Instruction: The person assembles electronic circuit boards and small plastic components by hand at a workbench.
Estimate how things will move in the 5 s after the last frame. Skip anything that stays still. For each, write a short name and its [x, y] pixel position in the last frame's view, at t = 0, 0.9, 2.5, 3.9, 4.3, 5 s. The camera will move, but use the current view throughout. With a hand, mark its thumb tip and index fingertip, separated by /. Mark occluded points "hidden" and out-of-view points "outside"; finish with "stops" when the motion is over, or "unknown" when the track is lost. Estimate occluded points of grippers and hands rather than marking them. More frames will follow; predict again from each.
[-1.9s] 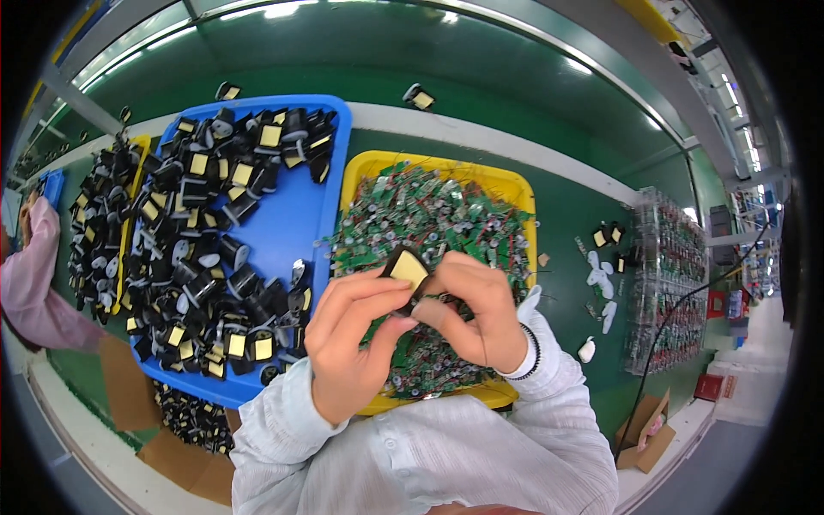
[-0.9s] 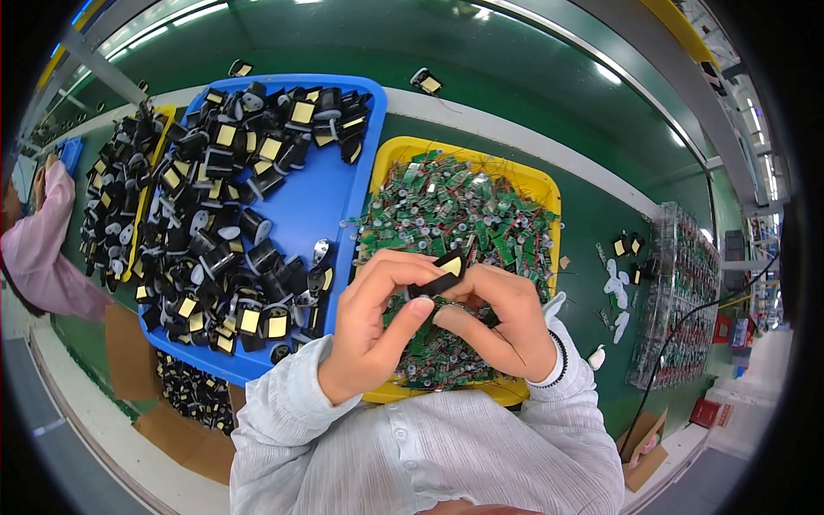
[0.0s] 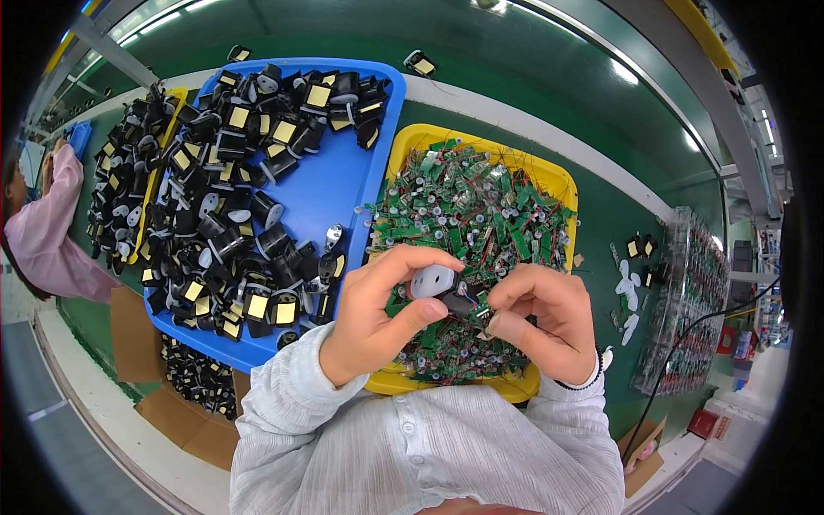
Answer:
black plastic housing with grey cap and yellow pad: [444, 288] [454, 296] [454, 296] [510, 96] stops
black plastic housing with grey cap and yellow pad: [265, 209] [265, 209] [265, 209] [351, 214] [376, 226] [436, 244]
left hand: [449, 302]/[450, 262] [460, 307]/[456, 273] [468, 317]/[474, 255] [369, 210]/[351, 204] [366, 214]/[384, 224] [406, 235]/[429, 230]
right hand: [495, 320]/[491, 305] [493, 306]/[492, 290] [471, 321]/[475, 304] [469, 211]/[466, 192] [470, 212]/[470, 187] [503, 273]/[494, 249]

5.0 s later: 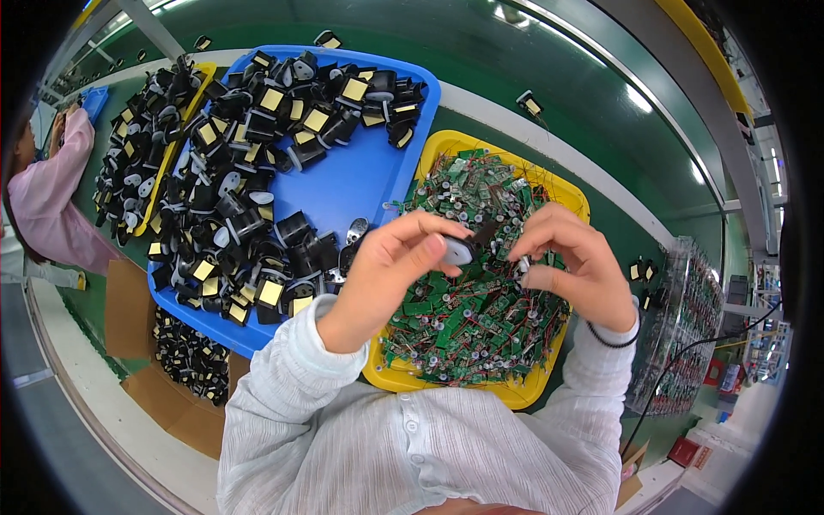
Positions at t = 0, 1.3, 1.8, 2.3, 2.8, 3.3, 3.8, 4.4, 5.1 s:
black plastic housing with grey cap and yellow pad: [469, 246] [493, 252] [487, 290] [475, 278] [478, 268] [470, 287] [470, 267] [471, 275] [479, 280]
small green circuit board with wires: [523, 267] [529, 303] [518, 294] [508, 285] [498, 276] [510, 289] [493, 276] [491, 284] [487, 293]
left hand: [442, 234]/[462, 232] [471, 297]/[486, 269] [477, 288]/[489, 264] [469, 269]/[472, 256] [481, 280]/[482, 255] [474, 276]/[492, 235] [456, 275]/[474, 233] [461, 284]/[474, 244] [475, 291]/[481, 242]
right hand: [525, 280]/[522, 257] [496, 293]/[501, 290] [495, 272]/[492, 275] [484, 288]/[486, 276] [495, 286]/[500, 274] [509, 289]/[518, 270] [500, 283]/[506, 265] [494, 291]/[502, 272] [492, 296]/[490, 289]

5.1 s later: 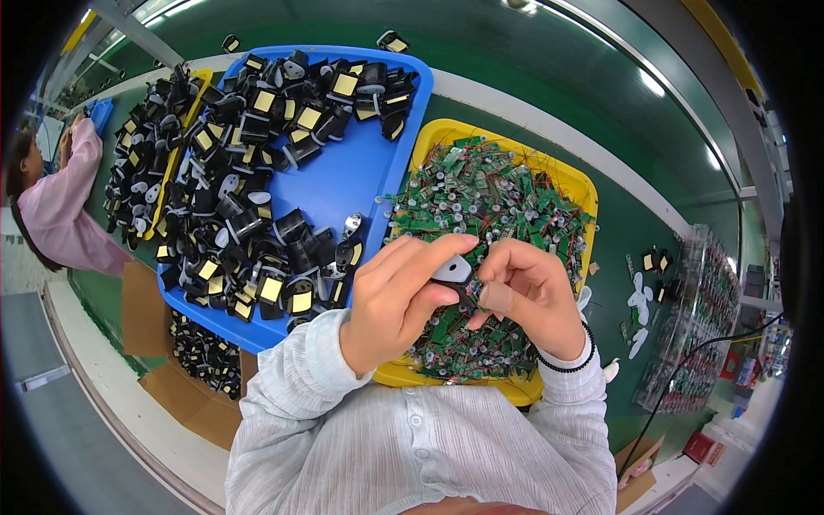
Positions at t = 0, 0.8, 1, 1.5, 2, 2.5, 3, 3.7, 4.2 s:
black plastic housing with grey cap and yellow pad: [455, 278] [452, 263] [449, 264] [559, 234] [577, 110] [539, 101] stops
black plastic housing with grey cap and yellow pad: hidden hidden hidden hidden hidden hidden [376, 217] [448, 302] [462, 311]
small green circuit board with wires: hidden hidden hidden hidden hidden hidden hidden [488, 287] [516, 296]
left hand: [462, 287]/[466, 235] [461, 287]/[467, 208] [464, 286]/[471, 211] [453, 260]/[450, 188] [296, 199]/[280, 183] [266, 203]/[264, 193] [364, 193]/[351, 189] [457, 284]/[431, 255] [462, 298]/[475, 270]
right hand: [481, 291]/[479, 284] [472, 300]/[480, 289] [472, 298]/[476, 285] [582, 260]/[586, 245] [583, 117]/[586, 113] [590, 180]/[583, 161] [542, 244]/[554, 235] [493, 285]/[472, 290] [526, 300]/[486, 312]

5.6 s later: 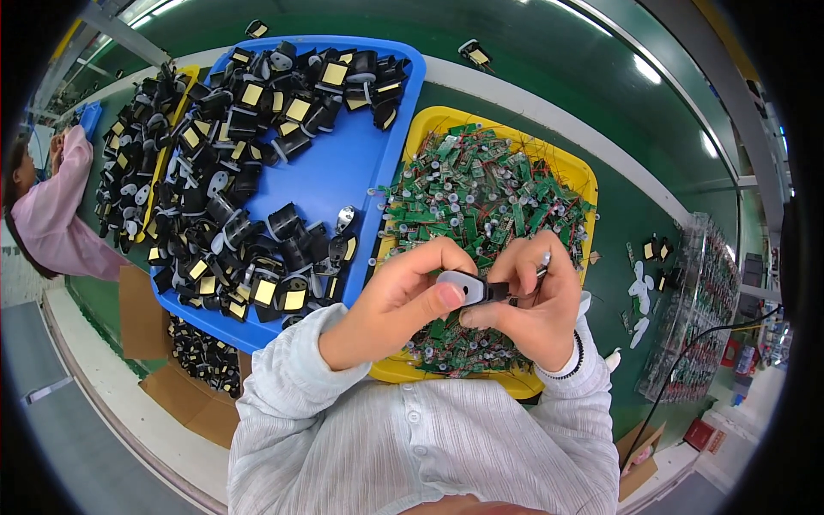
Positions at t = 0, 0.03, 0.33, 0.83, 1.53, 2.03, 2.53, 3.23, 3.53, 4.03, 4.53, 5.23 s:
black plastic housing with grey cap and yellow pad: [471, 290] [471, 290] [468, 307] [470, 269] [483, 257] [481, 260] [478, 272] [466, 262] [470, 253] [462, 269] [461, 285] [467, 288]
small green circuit board with wires: [541, 272] [544, 269] [540, 272] [557, 269] [486, 292] [482, 299] [475, 295] [465, 289] [473, 281] [492, 292] stops
left hand: [462, 291]/[471, 285] [463, 291]/[471, 284] [456, 292]/[466, 298] [463, 298]/[463, 268] [473, 308]/[473, 267] [468, 311]/[471, 279] [472, 323]/[479, 296] [450, 277]/[456, 256] [457, 278]/[456, 249] [443, 271]/[467, 238] [436, 262]/[475, 256] [441, 273]/[477, 260]
right hand: [461, 313]/[520, 280] [463, 313]/[522, 279] [463, 331]/[524, 287] [492, 296]/[529, 266] [479, 297]/[475, 280] [478, 308]/[475, 304] [479, 312]/[474, 311] [464, 306]/[458, 280] [474, 298]/[473, 274] [498, 321]/[502, 299] [500, 304]/[508, 280] [498, 308]/[501, 285]

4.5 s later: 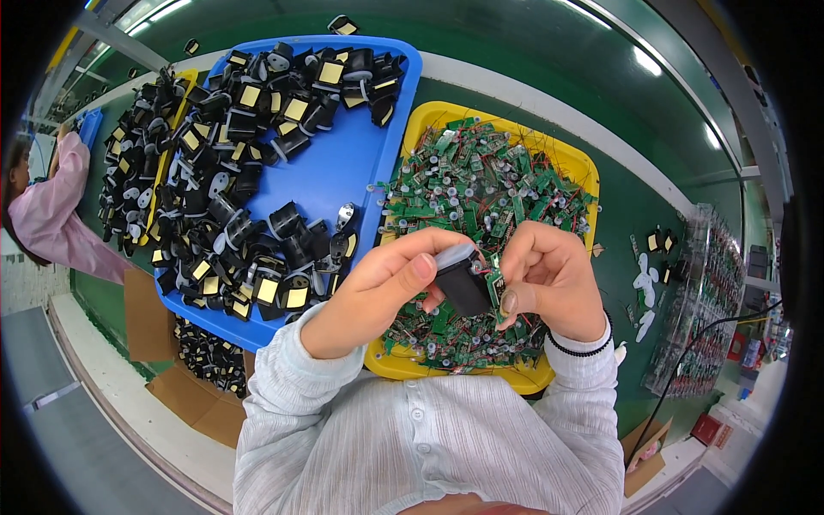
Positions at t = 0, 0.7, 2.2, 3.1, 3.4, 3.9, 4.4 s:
black plastic housing with grey cap and yellow pad: [461, 279] [467, 282] [469, 246] [508, 286] [626, 102] [551, 87] [551, 87]
small green circuit board with wires: [494, 283] [493, 288] [470, 275] hidden hidden hidden hidden
left hand: [434, 256]/[475, 249] [440, 267]/[477, 253] [461, 279]/[480, 210] [493, 314]/[508, 241] [296, 159]/[274, 139] [322, 143]/[292, 127] [405, 202]/[386, 197]
right hand: [500, 297]/[508, 273] [498, 302]/[501, 278] [476, 288]/[490, 274] [517, 316]/[528, 295] [634, 125]/[638, 121] [582, 107]/[587, 97] [515, 217]/[532, 206]

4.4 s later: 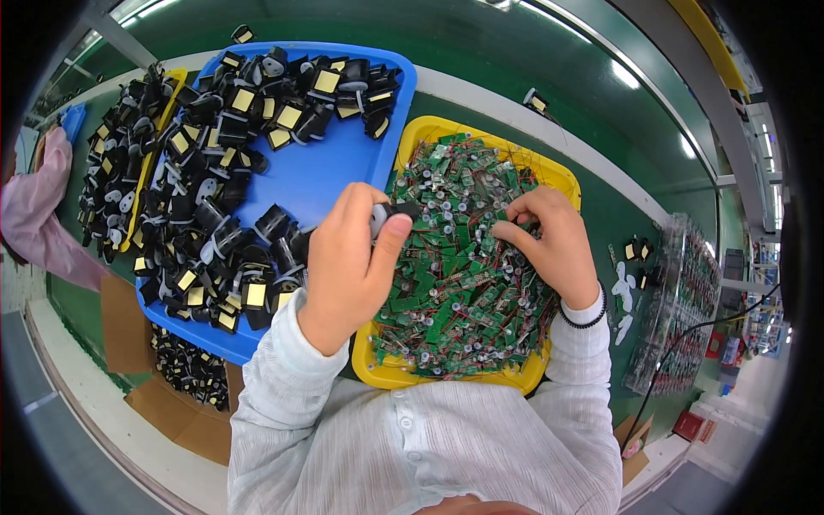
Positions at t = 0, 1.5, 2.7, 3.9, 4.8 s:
black plastic housing with grey cap and yellow pad: [393, 218] [453, 232] [477, 255] [465, 289] [464, 289]
small green circuit board with wires: hidden hidden [511, 287] [497, 279] [486, 291]
left hand: [404, 215]/[382, 210] [444, 264]/[445, 229] [463, 302]/[475, 275] [471, 295]/[469, 254] [479, 300]/[466, 257]
right hand: [503, 229]/[519, 218] [522, 283]/[528, 266] [480, 293]/[488, 288] [503, 290]/[501, 268] [494, 300]/[491, 284]

